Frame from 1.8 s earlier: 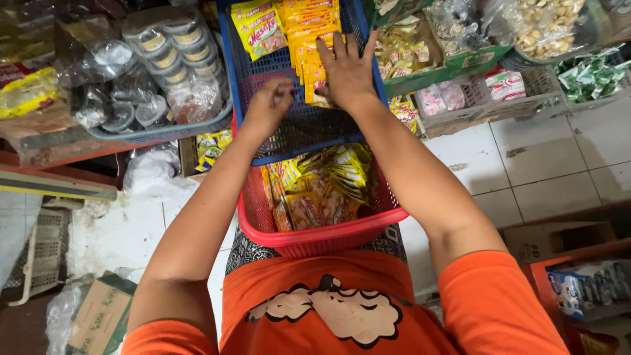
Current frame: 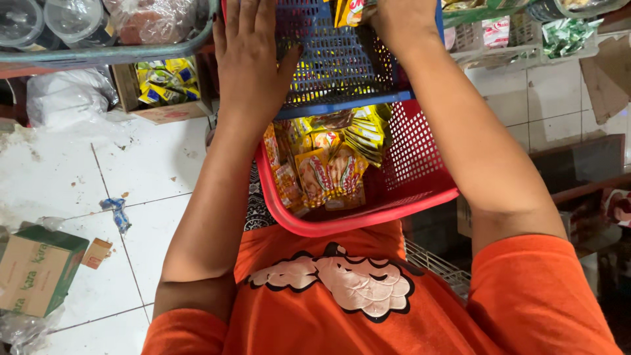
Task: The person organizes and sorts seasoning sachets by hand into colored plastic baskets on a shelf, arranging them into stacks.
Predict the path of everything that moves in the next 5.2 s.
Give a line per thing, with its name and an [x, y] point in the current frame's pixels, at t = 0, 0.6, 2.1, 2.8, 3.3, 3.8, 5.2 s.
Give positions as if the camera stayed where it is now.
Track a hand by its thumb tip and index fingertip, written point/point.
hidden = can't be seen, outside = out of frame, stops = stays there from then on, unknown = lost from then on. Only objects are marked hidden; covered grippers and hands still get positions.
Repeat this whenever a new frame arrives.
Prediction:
blue plastic basket: [330, 20] [321, 25] [346, 7] outside outside stops
bunch of orange seasoning sachets: [330, 176] [330, 176] [390, 111] outside outside outside [357, 27]
left hand: [295, 49]/outside [287, 42]/outside [297, 51]/[281, 2] [293, 55]/[280, 4] [292, 56]/[282, 6] [293, 53]/[294, 9] [335, 33]/[336, 12]

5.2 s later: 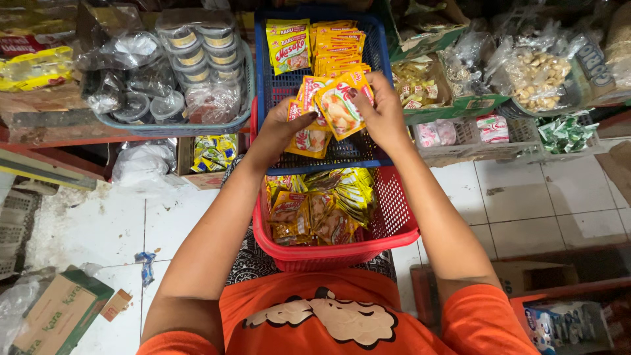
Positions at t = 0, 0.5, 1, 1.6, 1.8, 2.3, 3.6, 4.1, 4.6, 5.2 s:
blue plastic basket: [324, 89] [324, 89] [324, 89] [324, 89] [324, 89] [324, 89] [324, 89] [318, 86] [308, 78] [318, 76]
bunch of orange seasoning sachets: [325, 111] [323, 120] [324, 113] [319, 123] [319, 121] [312, 119] [321, 130] [340, 103] [333, 100] [336, 106]
left hand: [312, 115]/[314, 103] [313, 125]/[317, 115] [300, 109]/[309, 104] [316, 124]/[320, 113] [300, 103]/[298, 92] [297, 104]/[304, 101] [317, 132]/[318, 122] [264, 137]/[251, 97] [265, 141]/[245, 100] [258, 130]/[250, 89]
right hand: [353, 94]/[354, 82] [345, 105]/[345, 93] [342, 103]/[341, 71] [329, 117]/[338, 81] [323, 116]/[322, 101] [321, 127]/[316, 95] [321, 140]/[318, 107] [355, 114]/[348, 88] [353, 113]/[344, 76] [351, 114]/[351, 78]

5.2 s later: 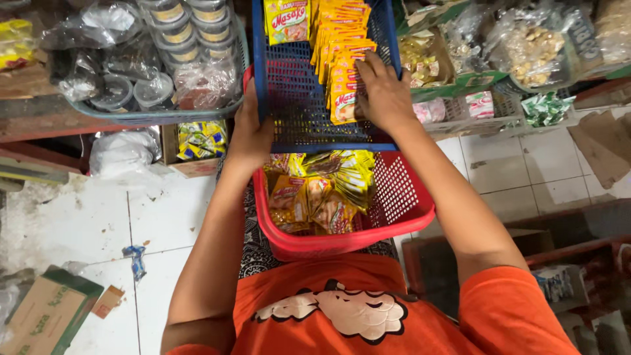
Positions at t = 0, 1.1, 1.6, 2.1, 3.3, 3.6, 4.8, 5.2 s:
blue plastic basket: [328, 61] [322, 53] [325, 59] [328, 81] [334, 80] [332, 82] [328, 88] [331, 84]
bunch of orange seasoning sachets: [345, 93] [349, 82] [349, 82] hidden [358, 96] [354, 98] [364, 89] [364, 89]
left hand: [263, 121]/[253, 77] [267, 127]/[253, 78] [273, 132]/[255, 85] [275, 130]/[257, 86] [275, 130]/[260, 86] [278, 129]/[261, 89] stops
right hand: [359, 101]/[359, 62] [326, 108]/[307, 78] [321, 78]/[326, 61] [328, 87]/[321, 74] [363, 106]/[353, 82] [364, 98]/[353, 78] [365, 200]/[348, 170] [353, 201]/[365, 195]

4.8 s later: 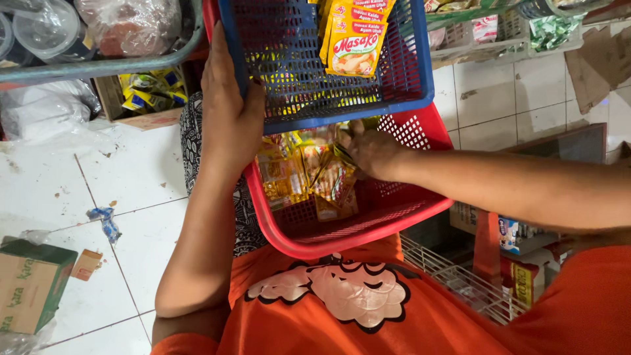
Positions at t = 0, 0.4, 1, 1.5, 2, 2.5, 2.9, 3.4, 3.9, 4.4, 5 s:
blue plastic basket: [320, 25] [324, 15] outside stops
stack of yellow seasoning sachets: [353, 140] [361, 145] [343, 18] [257, 16] [260, 36] [286, 37] [281, 45] [273, 66] [290, 67] [296, 62] [320, 70]
left hand: [257, 87]/[214, 31] [253, 84]/[214, 22] [288, 90]/[295, 73] outside [251, 46]/[276, 31] [273, 52]/[282, 29] [286, 62]/[284, 31] [271, 45]/[279, 28] [303, 79]/[306, 53] [307, 87]/[310, 44] [321, 109]/[310, 71]
right hand: [361, 163]/[341, 128] [349, 170]/[363, 161] [383, 56]/outside [321, 89]/[296, 73] [344, 50]/[328, 49] [308, 71]/[304, 28] [300, 97]/[301, 13] [282, 132]/[282, 9] [301, 129]/[293, 6] [300, 113]/outside [337, 104]/[316, 32]

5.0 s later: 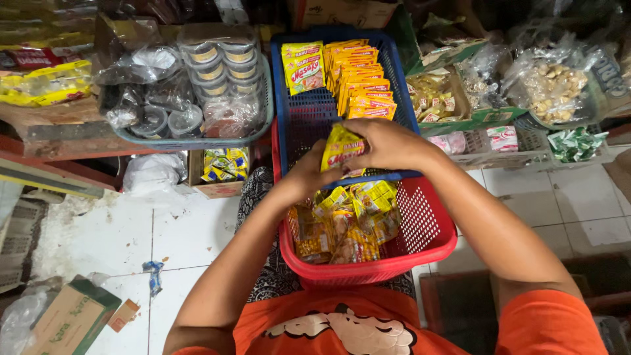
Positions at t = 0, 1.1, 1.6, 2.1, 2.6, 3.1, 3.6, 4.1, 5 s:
blue plastic basket: [344, 106] [342, 99] [345, 98] [341, 93] [349, 115] [347, 118] [347, 106] [348, 100] [345, 101]
stack of yellow seasoning sachets: [344, 150] [355, 144] [315, 97] [300, 73] [302, 92] [306, 83] stops
yellow Masako seasoning sachet: hidden hidden hidden hidden hidden hidden [342, 177] [322, 88] [309, 85]
left hand: [343, 173]/[338, 151] [292, 156]/[275, 119] [288, 159]/[272, 119] [288, 156]/[272, 114] [292, 163]/[281, 119] [291, 165]/[279, 120] [293, 162]/[275, 121] stops
right hand: [354, 170]/[342, 127] [351, 145]/[350, 124] [316, 97]/[318, 71] [300, 71]/[286, 38] [321, 96]/[321, 81] [353, 213]/[319, 192] [364, 199]/[359, 177] [324, 77]/[318, 70] [306, 91]/[295, 81]

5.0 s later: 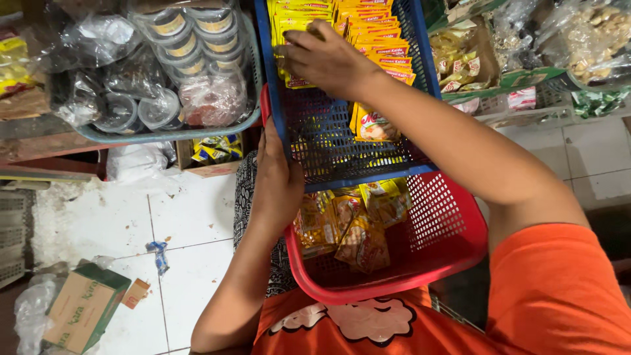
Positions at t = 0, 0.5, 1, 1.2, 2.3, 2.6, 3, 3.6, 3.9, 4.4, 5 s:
blue plastic basket: [350, 87] [353, 87] [356, 106] [357, 110] [354, 106] [354, 107] [357, 100] [365, 95] stops
yellow Masako seasoning sachet: [304, 61] [316, 41] [310, 77] [310, 77] [310, 77] [310, 77] [310, 77] [310, 77] [310, 77] [310, 77] hidden
bunch of yellow seasoning sachets: hidden hidden hidden hidden [311, 209] [312, 221] [345, 190] [361, 98] [350, 102] [335, 115] [348, 107]
left hand: [292, 164]/[269, 115] [292, 165]/[270, 115] [290, 164]/[272, 118] [288, 166]/[269, 120] [288, 163]/[266, 120] [287, 163]/[265, 121] [299, 163]/[270, 117] [309, 145]/[310, 141] [303, 101]/[322, 94] [324, 111]/[321, 92] [315, 107]/[340, 99]
right hand: [301, 74]/[287, 61] [331, 48]/[338, 24] [344, 117]/[346, 104] [362, 194]/[354, 186] [311, 237]/[299, 205] [324, 260]/[314, 237] [354, 185]/[358, 174] [383, 100]/[382, 73] [371, 102]/[371, 76] [357, 120]/[363, 86] [359, 128]/[377, 74]

